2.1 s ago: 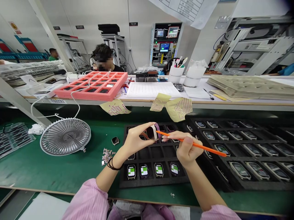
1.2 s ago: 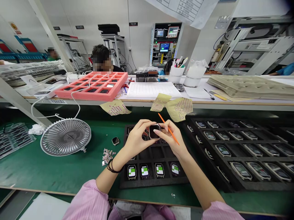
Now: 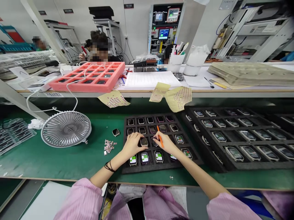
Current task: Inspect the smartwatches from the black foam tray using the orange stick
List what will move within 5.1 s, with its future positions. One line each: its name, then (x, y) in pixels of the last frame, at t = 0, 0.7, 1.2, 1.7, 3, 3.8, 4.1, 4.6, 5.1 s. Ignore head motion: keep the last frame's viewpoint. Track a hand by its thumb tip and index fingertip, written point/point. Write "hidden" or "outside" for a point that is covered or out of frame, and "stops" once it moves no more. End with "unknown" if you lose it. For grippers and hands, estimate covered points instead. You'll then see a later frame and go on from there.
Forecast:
orange stick: (160, 137) (184, 134) (181, 134) (184, 123) (166, 113) (166, 113) (169, 111) (166, 112) (166, 112)
silver smartwatch: (133, 160) (133, 159) (135, 160) (137, 147) (148, 118) (147, 117) (148, 115) stops
silver smartwatch: (179, 139) (179, 138) (179, 137) (173, 126) (156, 117) (157, 116) (161, 113) (157, 113) (157, 115)
left hand: (147, 147)/(144, 138) (133, 157)/(129, 160) (140, 163)/(138, 154) (139, 152)/(137, 141) (153, 120)/(152, 117) (150, 118)/(151, 114) (152, 127)/(152, 113) (150, 117)/(148, 110) (148, 114)/(149, 111)
right hand: (153, 139)/(159, 139) (179, 134)/(178, 135) (177, 133)/(176, 135) (174, 122)/(170, 120) (157, 113)/(154, 112) (157, 118)/(156, 111) (160, 121)/(158, 109) (157, 117)/(155, 109) (157, 115)/(156, 110)

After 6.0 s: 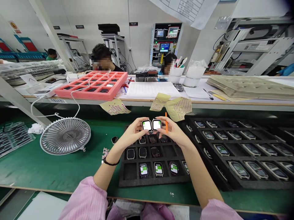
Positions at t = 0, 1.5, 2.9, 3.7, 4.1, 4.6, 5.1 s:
left hand: (150, 129)/(149, 120) (150, 126)/(151, 124) (150, 124)/(149, 126) (151, 126)/(148, 124) (150, 126)/(149, 123) (148, 127)/(150, 120) (147, 125)/(150, 121)
right hand: (157, 129)/(156, 119) (156, 124)/(157, 122) (158, 122)/(159, 123) (157, 128)/(156, 121) (158, 126)/(157, 120) (160, 124)/(158, 119) (157, 128)/(158, 120)

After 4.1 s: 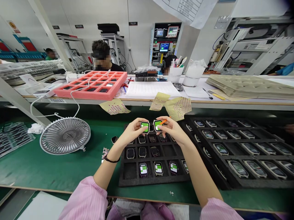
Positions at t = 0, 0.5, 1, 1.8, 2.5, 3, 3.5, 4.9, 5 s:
orange stick: (163, 122) (164, 122) (164, 122) (163, 122) (158, 128) (161, 130) (163, 126) (192, 139) (191, 139)
silver smartwatch: (145, 127) (147, 126) (146, 127) (147, 128) (149, 130) (151, 133) (150, 132) (148, 131) (148, 130)
silver smartwatch: (158, 125) (159, 125) (159, 125) (158, 125) (154, 129) (157, 132) (156, 131) (153, 129) (153, 129)
left hand: (150, 126)/(149, 123) (148, 127)/(149, 120) (147, 125)/(149, 121) (152, 134)/(151, 122) (152, 135)/(154, 124) (155, 138)/(159, 126) (156, 138)/(157, 126) (155, 138)/(153, 123) (155, 138)/(152, 122)
right hand: (157, 126)/(156, 120) (159, 124)/(158, 119) (157, 128)/(157, 120) (158, 121)/(156, 120) (153, 131)/(148, 123) (155, 135)/(149, 126) (157, 134)/(154, 123) (187, 135)/(170, 139) (186, 134)/(169, 138)

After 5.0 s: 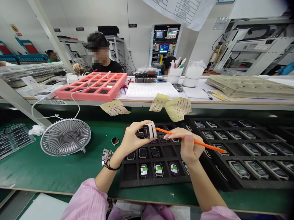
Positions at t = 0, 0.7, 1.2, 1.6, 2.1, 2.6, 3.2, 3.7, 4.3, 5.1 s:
orange stick: (190, 140) (191, 142) (193, 140) (193, 139) (195, 137) (196, 138) (196, 137) (170, 130) (174, 129) (189, 146)
silver smartwatch: (147, 131) (152, 135) (150, 134) (151, 134) (150, 133) (150, 133) (151, 133) (154, 132) (146, 126) (170, 150)
silver smartwatch: (153, 130) (158, 133) (157, 132) (157, 133) (156, 132) (157, 132) (157, 131) (159, 129) (159, 130) (183, 149)
left hand: (155, 139)/(152, 123) (155, 141)/(157, 127) (155, 140)/(155, 126) (154, 140)/(156, 126) (155, 140)/(155, 126) (156, 140)/(155, 126) (156, 139)/(155, 125) (158, 139)/(154, 125) (151, 133)/(144, 120) (173, 157)/(168, 146)
right hand: (185, 135)/(169, 139) (188, 138)/(170, 145) (187, 134)/(172, 139) (188, 133)/(173, 141) (191, 130)/(176, 138) (191, 131)/(175, 138) (192, 130)/(177, 136) (155, 131)/(169, 133) (161, 127)/(173, 133) (180, 142)/(189, 148)

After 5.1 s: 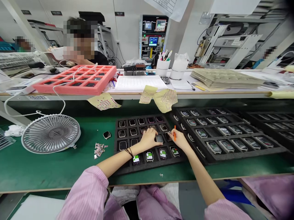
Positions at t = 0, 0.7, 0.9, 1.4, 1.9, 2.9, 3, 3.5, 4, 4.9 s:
orange stick: (175, 133) (174, 141) (165, 143) (162, 150) (153, 153) (155, 154) (155, 153) (161, 134) (150, 123) (148, 125)
purple smartwatch: (136, 159) (136, 159) (136, 158) (137, 159) (137, 159) (137, 159) (137, 159) (137, 154) (134, 128) (132, 130)
silver smartwatch: (149, 156) (149, 156) (149, 156) (149, 156) (146, 157) (149, 157) (148, 157) (150, 136) (143, 126) (140, 127)
left hand: (162, 144)/(157, 136) (136, 152)/(133, 154) (136, 155)/(133, 155) (137, 153)/(135, 156) (135, 155)/(137, 159) (137, 156)/(139, 150) (137, 156)/(139, 151) (137, 148)/(139, 146) (138, 130)/(136, 123) (132, 128)/(134, 125)
right hand: (167, 130)/(175, 136) (165, 139)/(170, 145) (159, 142)/(161, 146) (154, 149)/(157, 154) (148, 151)/(145, 148) (149, 152)/(145, 151) (150, 151)/(146, 151) (151, 135)/(148, 131) (143, 122)/(141, 121) (142, 126)/(140, 123)

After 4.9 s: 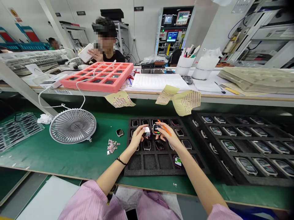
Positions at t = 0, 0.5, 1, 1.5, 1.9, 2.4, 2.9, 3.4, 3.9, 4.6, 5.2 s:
left hand: (146, 129)/(148, 126) (146, 129)/(147, 125) (149, 132)/(147, 122) (150, 132)/(146, 123) (146, 128)/(147, 123) (146, 128)/(148, 126) (148, 131)/(147, 124) (147, 129)/(147, 127) (151, 133)/(148, 127) (149, 130)/(148, 131) (149, 131)/(149, 124)

